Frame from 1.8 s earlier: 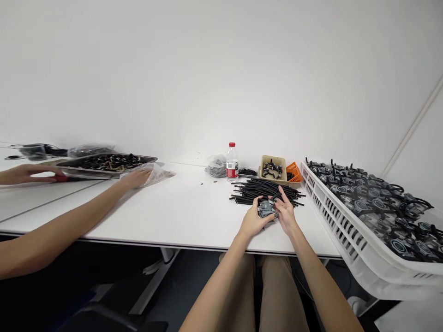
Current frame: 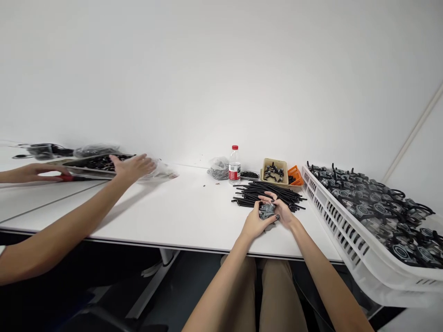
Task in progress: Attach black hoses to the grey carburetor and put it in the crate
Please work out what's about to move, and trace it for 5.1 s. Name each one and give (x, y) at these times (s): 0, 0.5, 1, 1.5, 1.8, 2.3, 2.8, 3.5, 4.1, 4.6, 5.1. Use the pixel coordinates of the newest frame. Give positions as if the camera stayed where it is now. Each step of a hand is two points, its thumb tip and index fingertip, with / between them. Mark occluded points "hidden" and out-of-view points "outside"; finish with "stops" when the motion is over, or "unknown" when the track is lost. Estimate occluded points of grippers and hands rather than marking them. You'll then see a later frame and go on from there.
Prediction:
right hand: (270, 199)/(265, 193) (270, 201)/(271, 198) (273, 200)/(268, 200) (274, 201)/(271, 203) (272, 205)/(271, 200) (272, 205)/(271, 202) (275, 204)/(270, 202) (271, 206)/(269, 201) (272, 207)/(272, 201) (274, 206)/(274, 203) (274, 204)/(273, 205)

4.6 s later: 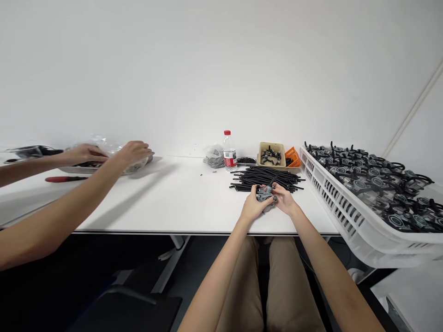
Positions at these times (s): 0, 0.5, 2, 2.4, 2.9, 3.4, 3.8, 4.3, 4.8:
right hand: (270, 188)/(271, 185) (270, 186)/(270, 187) (268, 189)/(266, 186) (269, 188)/(267, 187) (268, 187)/(267, 186) (270, 185)/(267, 183) (276, 182)/(271, 177) (276, 183)/(273, 180) (268, 191)/(268, 176)

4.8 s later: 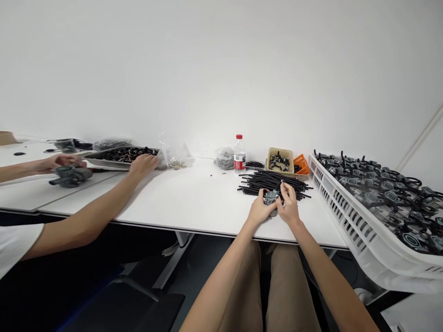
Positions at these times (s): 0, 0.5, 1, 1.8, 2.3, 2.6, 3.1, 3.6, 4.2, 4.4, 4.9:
black rubber hose: (281, 196) (284, 191) (281, 191) (277, 192) (278, 192) (277, 192) (276, 193) (269, 191) hidden hidden hidden
left hand: (279, 200)/(271, 194) (280, 202)/(271, 194) (279, 206)/(272, 193) (280, 205)/(277, 194) (280, 204)/(276, 194) (280, 204)/(276, 194) (281, 203)/(274, 195) (272, 190)/(269, 187) (261, 188)/(274, 194) stops
right hand: (276, 196)/(276, 181) (284, 191)/(281, 181) (281, 192)/(276, 192) (283, 193)/(277, 193) (282, 192)/(277, 191) (283, 193)/(278, 190) (277, 195)/(274, 191) (273, 191)/(269, 190) (262, 183)/(264, 185) (263, 188)/(264, 186) (265, 189)/(267, 187)

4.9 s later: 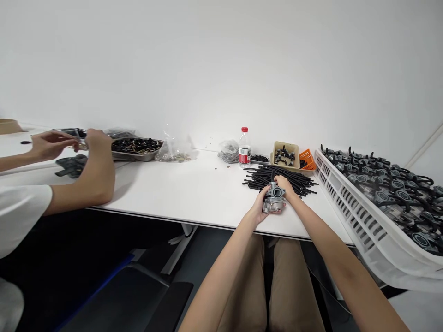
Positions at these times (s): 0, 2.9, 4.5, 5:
long black rubber hose: hidden (321, 209) (284, 209) (281, 215)
left hand: (269, 186)/(281, 190) (274, 184)/(269, 185) (265, 187)/(277, 196) (269, 187)/(283, 195)
right hand: (270, 184)/(272, 182) (287, 204)/(290, 209) (281, 207)/(278, 187) (282, 213)/(281, 183)

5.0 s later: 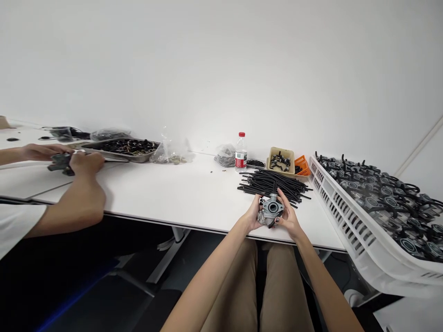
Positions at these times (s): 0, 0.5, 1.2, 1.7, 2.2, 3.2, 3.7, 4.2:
grey carburetor: (271, 209) (269, 201) (266, 199) (267, 200) (267, 199) (271, 202) stops
long black rubber hose: (275, 220) (265, 204) (271, 201) (271, 202) (271, 202) (272, 207) stops
left hand: (263, 192)/(277, 201) (264, 188)/(265, 190) (266, 191)/(261, 188) (267, 192)/(264, 189) (265, 192)/(263, 189) (268, 196)/(268, 190) stops
right hand: (275, 218)/(275, 188) (279, 201)/(283, 190) (275, 207)/(277, 208) (277, 209)/(278, 209) (274, 206)/(278, 200) (271, 208)/(276, 196) stops

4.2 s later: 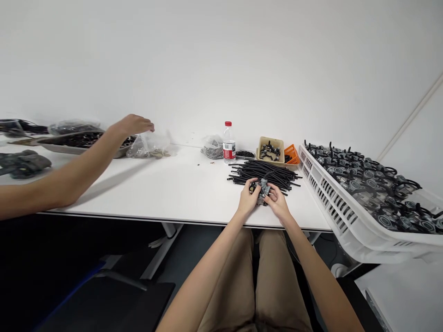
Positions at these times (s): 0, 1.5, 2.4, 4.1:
grey carburetor: (262, 192) (263, 194) outside (402, 198)
long black rubber hose: (262, 196) (266, 195) outside (409, 186)
left hand: (258, 185)/(258, 180) (260, 181)/(261, 180) (261, 181)/(267, 183) (270, 184)/(269, 188)
right hand: (261, 195)/(265, 184) (259, 197)/(268, 182) (441, 193)/outside (392, 198)/(394, 185)

